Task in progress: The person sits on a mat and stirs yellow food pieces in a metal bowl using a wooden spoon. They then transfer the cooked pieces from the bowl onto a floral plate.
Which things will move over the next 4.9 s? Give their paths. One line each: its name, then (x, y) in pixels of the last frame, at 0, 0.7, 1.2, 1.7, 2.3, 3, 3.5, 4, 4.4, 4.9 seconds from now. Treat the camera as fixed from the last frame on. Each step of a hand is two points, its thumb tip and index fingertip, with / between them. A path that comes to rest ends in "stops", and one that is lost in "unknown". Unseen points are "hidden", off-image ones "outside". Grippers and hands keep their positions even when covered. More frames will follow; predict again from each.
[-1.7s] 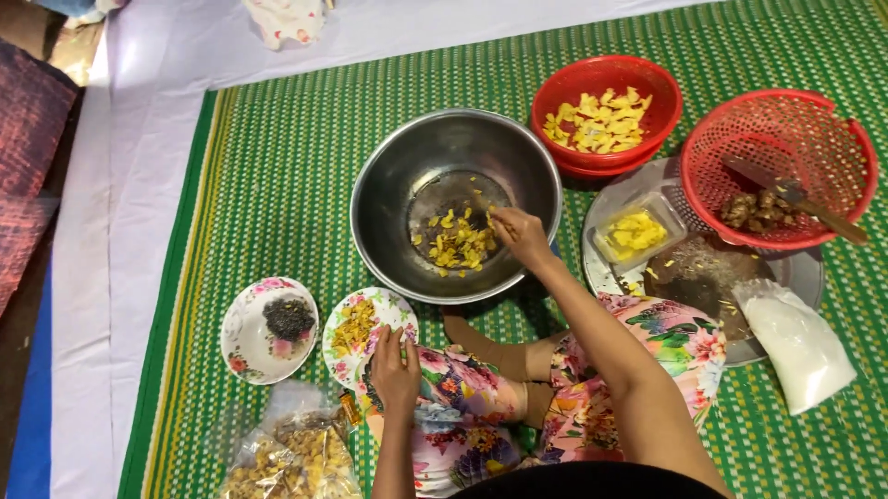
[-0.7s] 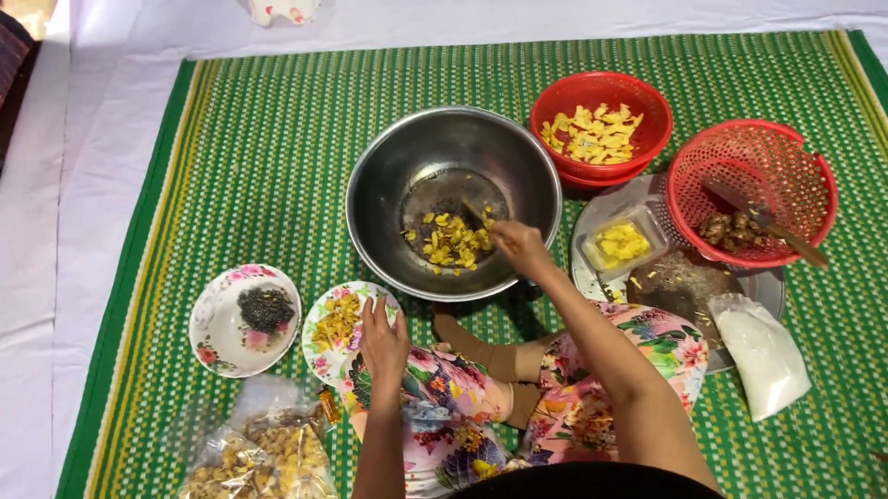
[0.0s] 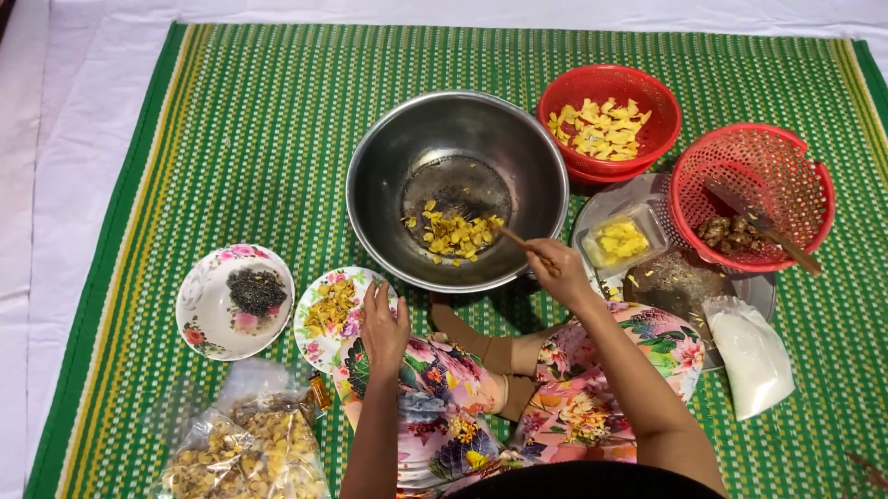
wooden chopsticks: (527, 248) (499, 259) (498, 268) (497, 262) (483, 257) (488, 239) (426, 247) (466, 223) (432, 253) (498, 266)
right hand: (528, 252)/(523, 248) (512, 266)/(507, 262) (512, 274)/(506, 271) (504, 269)/(497, 263) (497, 265)/(490, 260) (496, 250)/(488, 246) (436, 267)/(430, 261) (475, 240)/(469, 236) (445, 263)/(439, 258) (518, 270)/(510, 266)

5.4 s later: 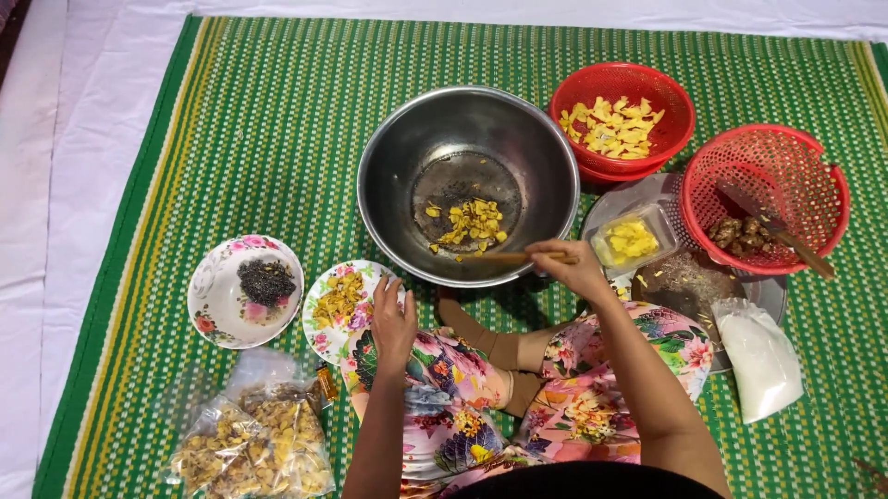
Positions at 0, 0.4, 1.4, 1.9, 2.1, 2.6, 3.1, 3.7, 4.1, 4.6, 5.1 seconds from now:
wooden chopsticks: (513, 256) (502, 260) (546, 281) (557, 288) (560, 291) (557, 288) (547, 275) (510, 252) (506, 240) (519, 230) (514, 233)
floral plate: (354, 313) (354, 313) (349, 311) (337, 345) (307, 378) (301, 398) (294, 294) (327, 288) (336, 296) (349, 300) (354, 300)
left hand: (405, 293)/(399, 281) (319, 352)/(297, 345) (336, 337)/(328, 350) (318, 385)/(314, 375) (288, 424)/(290, 417) (283, 451)/(283, 434) (303, 354)/(290, 334) (337, 341)/(325, 330) (348, 354)/(328, 329) (356, 359)/(348, 336) (357, 358)/(341, 330)
right hand: (535, 259)/(530, 251) (524, 266)/(517, 257) (596, 298)/(588, 295) (606, 305)/(596, 301) (606, 301)/(595, 300) (605, 303)/(596, 301) (586, 285)/(572, 287) (516, 252)/(511, 251) (516, 247)/(511, 238) (527, 234)/(527, 230) (523, 239)/(522, 235)

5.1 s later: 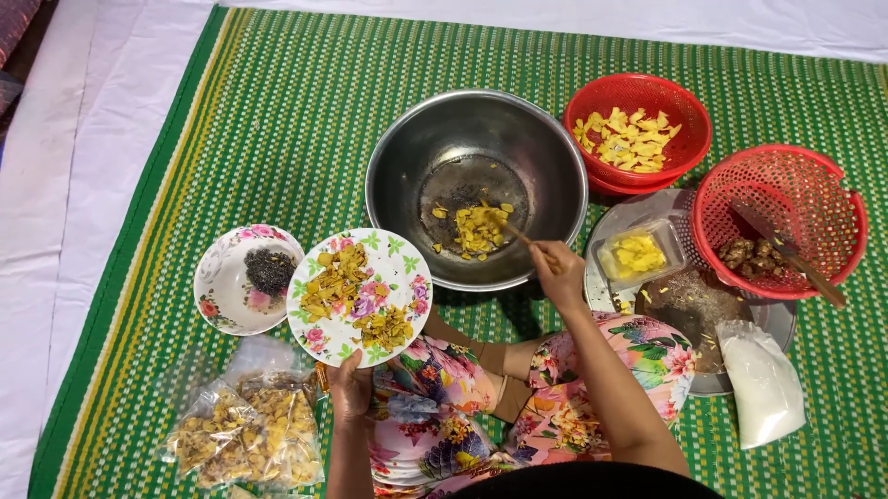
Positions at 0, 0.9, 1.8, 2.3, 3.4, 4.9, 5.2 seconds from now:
wooden chopsticks: (524, 240) (533, 246) (553, 228) (526, 233) (537, 250) (551, 238) (519, 261)
left hand: (359, 355)/(345, 326) (359, 354)/(359, 332) (361, 356)/(356, 332) (360, 357)/(353, 330) (360, 355)/(353, 333) (363, 361)/(357, 337) (363, 360)/(357, 339)
right hand: (534, 247)/(532, 242) (541, 250)/(541, 246) (560, 235)/(563, 227) (525, 238)/(523, 229) (548, 252)/(544, 241) (558, 247)/(554, 237) (524, 265)/(519, 256)

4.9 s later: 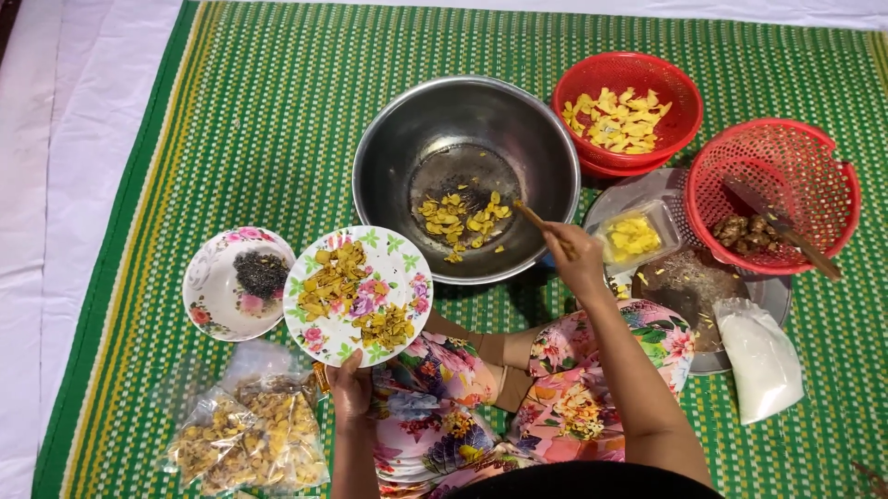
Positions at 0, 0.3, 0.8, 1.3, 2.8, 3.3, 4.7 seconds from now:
wooden chopsticks: (541, 226) (511, 250) (500, 239) (524, 230) (536, 233) (525, 229) (453, 296)
right hand: (548, 234)/(544, 224) (515, 254)/(510, 245) (498, 242)/(491, 233) (530, 235)/(527, 224) (546, 239)/(545, 232) (532, 234)/(533, 228) (488, 297)/(484, 294)

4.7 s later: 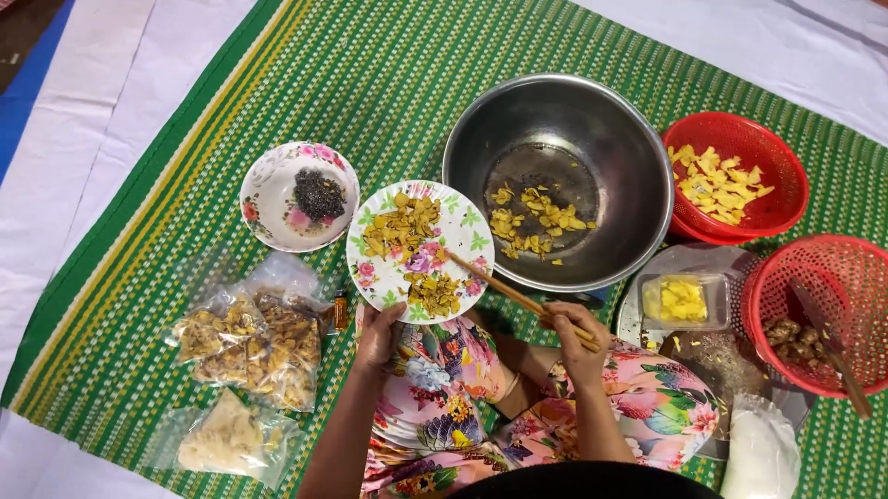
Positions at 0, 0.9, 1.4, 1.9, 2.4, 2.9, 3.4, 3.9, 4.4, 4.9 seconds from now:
wooden chopsticks: (520, 298) (467, 307) (487, 345) (452, 334) (498, 276) (487, 274) (501, 292) (516, 290) (577, 277) (612, 279)
floral plate: (420, 251) (404, 248) (396, 244) (405, 247) (434, 261) (443, 265) (443, 263) (431, 259) (419, 259) (420, 260)
left hand: (401, 311)/(388, 306) (392, 306)/(378, 294) (389, 302)/(380, 293) (393, 306)/(377, 299) (414, 311)/(409, 285) (415, 311)/(409, 293) (417, 304)/(410, 287) (402, 315)/(395, 297) (396, 315)/(396, 287) (394, 314)/(400, 297)
right hand: (555, 313)/(550, 309) (478, 345)/(480, 333) (498, 376)/(497, 367) (468, 368)/(464, 356) (518, 308)/(514, 298) (507, 307)/(504, 300) (510, 327)/(509, 318) (542, 337)/(537, 327) (575, 282)/(576, 271) (618, 286)/(619, 279)

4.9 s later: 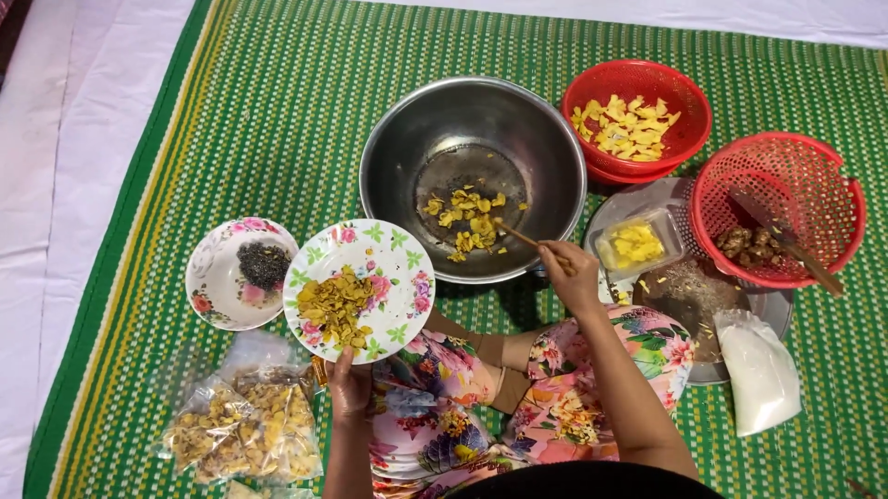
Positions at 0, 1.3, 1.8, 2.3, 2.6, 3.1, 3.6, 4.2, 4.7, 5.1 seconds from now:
wooden chopsticks: (534, 245) (434, 338) (422, 332) (401, 318) (407, 300) (493, 271) (518, 246) (511, 233) (476, 284) (480, 264)
floral plate: (359, 291) (358, 283) (359, 285) (362, 283) (359, 286) (362, 288) (366, 298) (375, 317) (373, 313) (372, 310)
left hand: (350, 352)/(352, 333) (353, 343)/(345, 327) (353, 344)/(341, 325) (356, 346)/(342, 329) (353, 345)/(339, 324) (358, 347)/(338, 325) (353, 357)/(353, 334) (358, 375)/(348, 347) (355, 373)/(345, 350) (355, 366)/(349, 351)
right hand: (542, 250)/(541, 243) (461, 346)/(458, 341) (441, 350)/(435, 341) (419, 342)/(411, 333) (423, 335)/(417, 322) (511, 287)/(507, 279) (527, 253)/(528, 243) (531, 236)/(529, 231) (510, 283)/(501, 281) (514, 269)/(506, 268)

